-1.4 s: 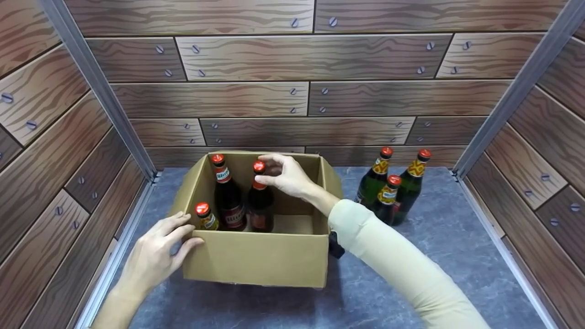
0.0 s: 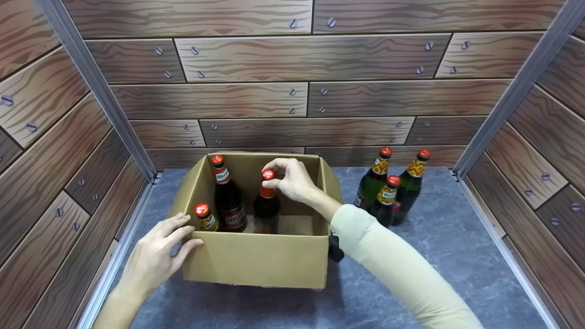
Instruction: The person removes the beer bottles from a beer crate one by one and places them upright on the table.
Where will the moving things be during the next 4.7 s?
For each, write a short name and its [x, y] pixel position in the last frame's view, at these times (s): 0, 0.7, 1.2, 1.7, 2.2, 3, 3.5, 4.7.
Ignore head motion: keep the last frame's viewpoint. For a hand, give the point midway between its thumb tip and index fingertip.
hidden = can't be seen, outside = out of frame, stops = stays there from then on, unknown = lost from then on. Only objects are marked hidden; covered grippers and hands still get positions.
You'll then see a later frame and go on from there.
green beer bottle with red neck label: [266, 207] [281, 206] [291, 197] [302, 183] [313, 170] [350, 165] [395, 185] [429, 217]
right hand: [273, 184] [287, 177] [300, 161] [314, 136] [333, 115] [381, 96] [428, 120] [454, 177]

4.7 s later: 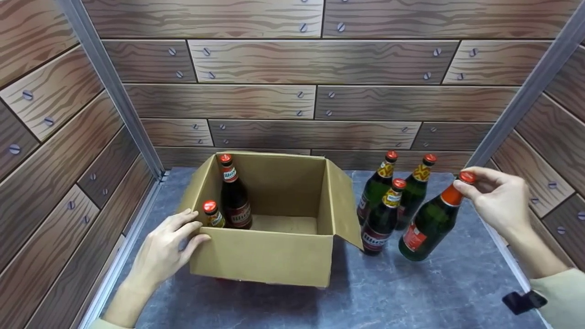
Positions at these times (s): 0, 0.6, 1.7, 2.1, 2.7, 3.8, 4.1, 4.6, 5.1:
green beer bottle with red neck label: [433, 220] [423, 224] stops
right hand: [460, 182] [446, 190] [442, 190] [441, 188] [441, 187] [373, 175] [316, 194] [254, 207] [226, 208]

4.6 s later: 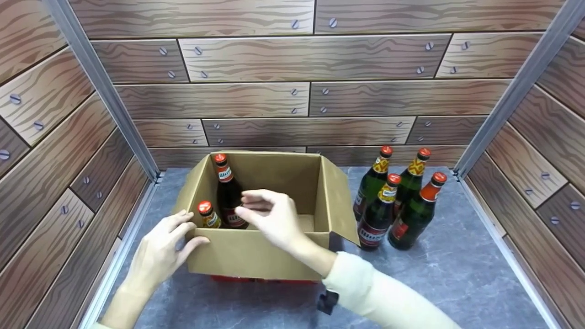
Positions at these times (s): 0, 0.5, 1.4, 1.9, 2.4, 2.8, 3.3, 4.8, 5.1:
green beer bottle with yellow neck label: [211, 221] [211, 221] [213, 223] [220, 221] [227, 218] [242, 218] [259, 210] [323, 164] [348, 166]
right hand: [249, 206] [222, 207] [215, 217] [223, 213] [230, 205] [243, 201] [258, 185] [342, 98] [368, 98]

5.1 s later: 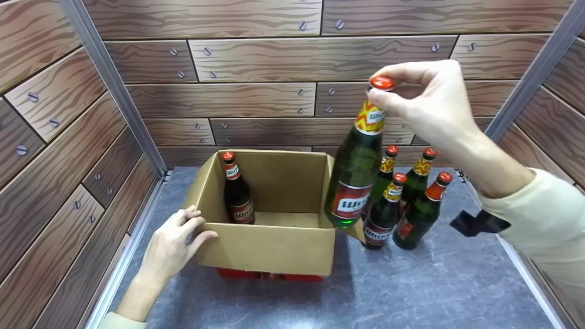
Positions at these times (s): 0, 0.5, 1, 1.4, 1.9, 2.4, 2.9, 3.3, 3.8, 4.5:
green beer bottle with yellow neck label: [356, 163] [384, 179] [403, 214] [399, 235] [391, 252] [389, 245] [390, 244] [391, 231] stops
right hand: [375, 96] [411, 114] [428, 164] [422, 191] [411, 211] [408, 212] [408, 211] [411, 207] [377, 193] [273, 167]

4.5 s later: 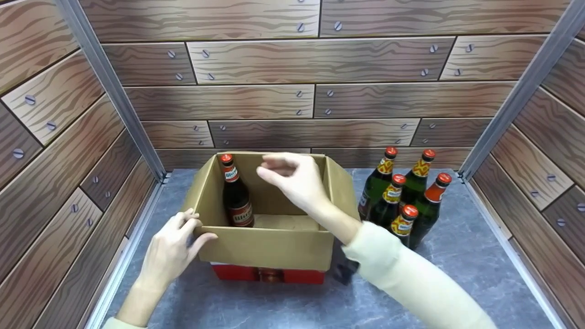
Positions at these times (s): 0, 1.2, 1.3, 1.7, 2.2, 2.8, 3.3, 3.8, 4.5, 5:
green beer bottle with red and white neck label: [236, 195] [236, 195] [236, 195] [236, 195] [237, 194] [238, 196] [239, 198] [252, 189] [267, 167] [290, 153]
right hand: [271, 170] [233, 142] [233, 145] [237, 157] [234, 166] [236, 174] [239, 177] [251, 156] [269, 124] [292, 104]

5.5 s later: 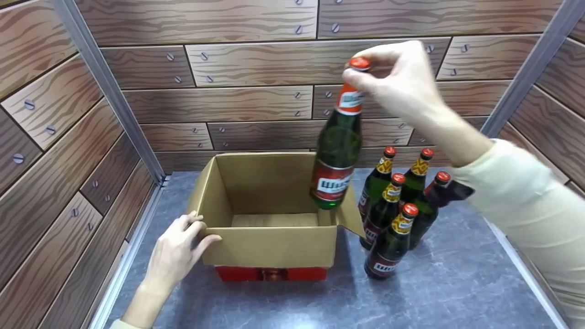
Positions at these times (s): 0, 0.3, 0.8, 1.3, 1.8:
green beer bottle with red and white neck label: [338, 144] [374, 150] [465, 168] [461, 211] [458, 242]
right hand: [351, 80] [395, 80] [510, 93] unknown

